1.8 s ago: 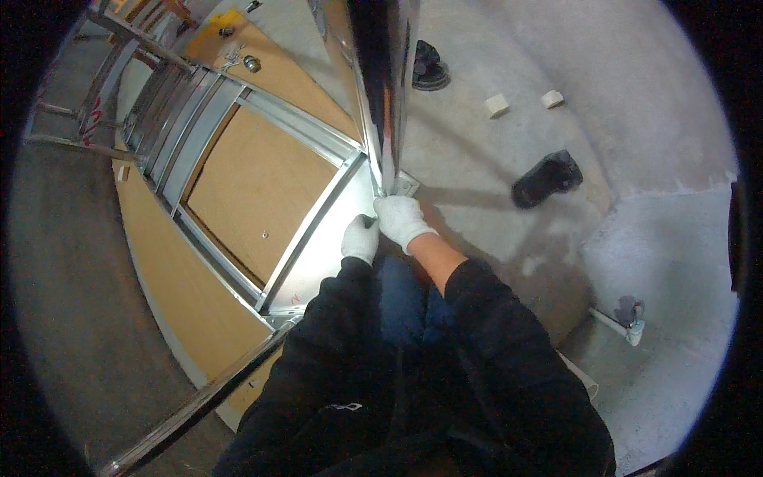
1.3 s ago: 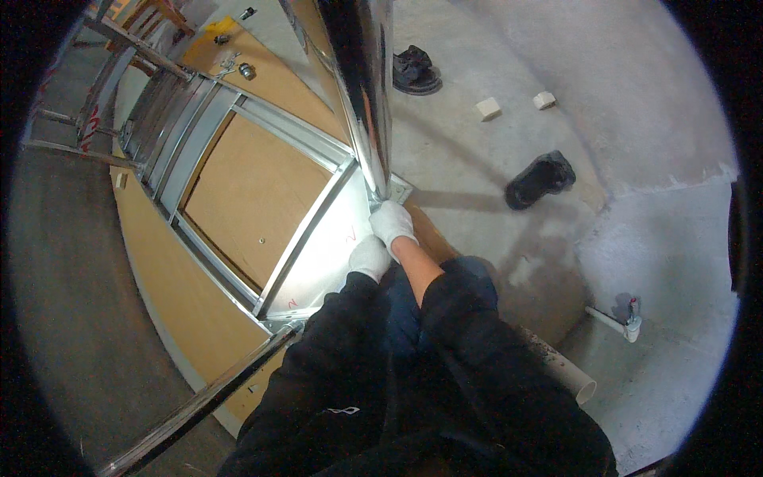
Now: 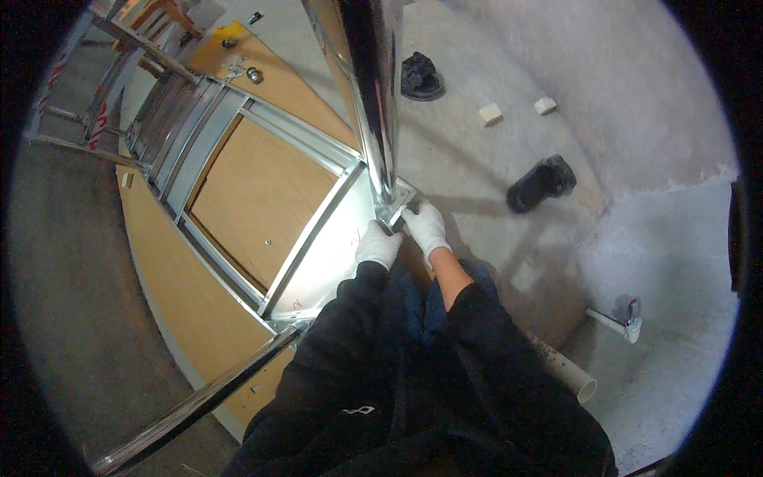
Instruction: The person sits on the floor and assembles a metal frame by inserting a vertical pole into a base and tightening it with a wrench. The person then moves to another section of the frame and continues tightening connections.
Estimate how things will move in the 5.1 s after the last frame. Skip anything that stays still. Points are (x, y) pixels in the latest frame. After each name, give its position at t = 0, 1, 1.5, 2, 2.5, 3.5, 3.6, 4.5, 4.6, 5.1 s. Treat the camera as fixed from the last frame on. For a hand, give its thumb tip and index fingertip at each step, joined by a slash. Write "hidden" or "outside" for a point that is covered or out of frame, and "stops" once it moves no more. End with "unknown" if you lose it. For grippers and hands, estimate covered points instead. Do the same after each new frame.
small metal wrench: (409, 209) (401, 222) (384, 232) (376, 220) (418, 225) (453, 201) (465, 173) (499, 199) (515, 206) (479, 227)
left hand: (400, 236)/(380, 231) (371, 224)/(375, 222) (368, 227)/(369, 226) (363, 221)/(362, 219) (404, 169)/(376, 133) (306, 343)/(294, 333) (296, 350)/(283, 348) (253, 345)/(239, 342) (199, 361)/(189, 359) (175, 376)/(164, 380)
right hand: (404, 210)/(413, 207) (392, 226)/(401, 222) (372, 240)/(391, 233) (368, 218)/(370, 231) (423, 207)/(418, 211) (453, 188)/(446, 178) (466, 159)/(460, 148) (499, 182)/(493, 170) (516, 190)/(514, 179) (483, 214)/(478, 217)

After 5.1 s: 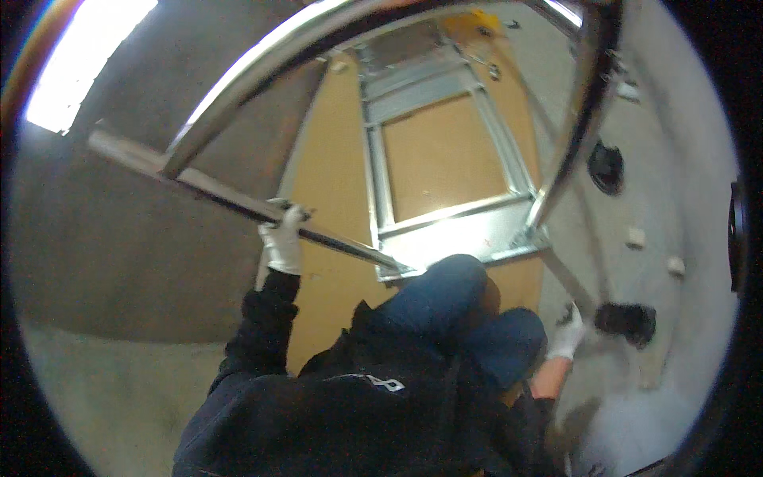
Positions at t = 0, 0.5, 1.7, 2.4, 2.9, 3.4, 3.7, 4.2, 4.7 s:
small metal wrench: (565, 315) (565, 306) (559, 299) (522, 219) (487, 163) (470, 173) (468, 180) (463, 179) (458, 178)
left hand: (298, 212)/(287, 207) (309, 205)/(296, 203) (328, 206)/(316, 203) (369, 255)/(371, 223) (347, 169)/(342, 162) (361, 136)/(358, 129) (358, 138)/(355, 133) (358, 140)/(352, 135) (353, 143)/(348, 137)
right hand: (575, 308)/(570, 307) (576, 297)/(570, 297) (567, 290)/(567, 288) (381, 283)/(388, 275) (483, 166)/(488, 162) (466, 177)/(472, 170) (463, 185)/(469, 177) (458, 186)/(464, 175) (452, 184)/(459, 174)

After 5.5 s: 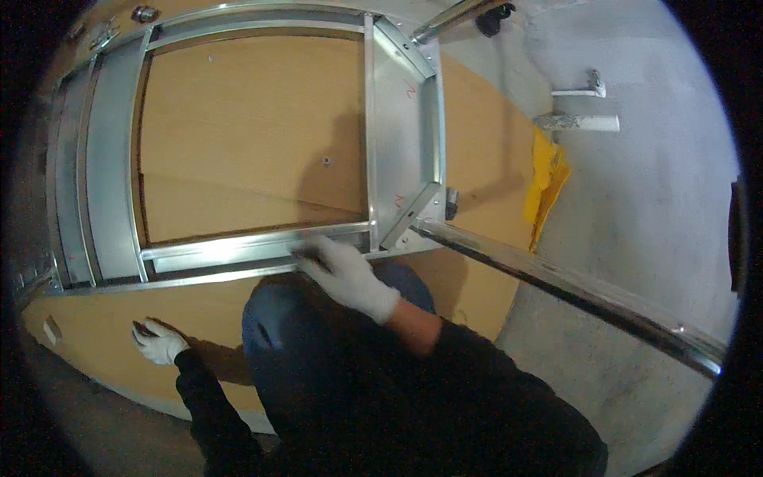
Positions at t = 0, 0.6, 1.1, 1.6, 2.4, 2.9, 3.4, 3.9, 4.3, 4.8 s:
small metal wrench: (300, 250) (443, 203) (444, 205) (442, 204) (441, 206) (443, 195) (438, 192) (441, 205) (445, 201) (441, 198)
left hand: (144, 321)/(134, 329) (407, 249)/(405, 214) (407, 253)/(405, 225) (403, 247)/(406, 226) (402, 243)/(404, 226) (406, 248)/(407, 226) stops
right hand: (301, 265)/(301, 246) (447, 212)/(449, 203) (448, 214)/(449, 202) (448, 214)/(447, 205) (442, 205)/(437, 204) (453, 208)/(447, 200) (451, 209)/(448, 203) (442, 206)/(439, 205) (452, 208)/(450, 199) (451, 209)/(449, 204)

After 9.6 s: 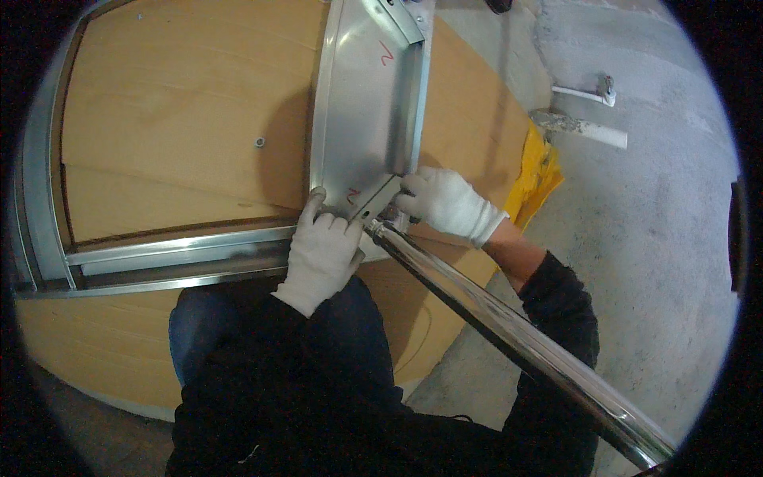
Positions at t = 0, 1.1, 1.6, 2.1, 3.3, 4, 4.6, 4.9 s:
small metal wrench: (402, 193) (416, 199) (407, 201) (408, 200) (404, 197) stops

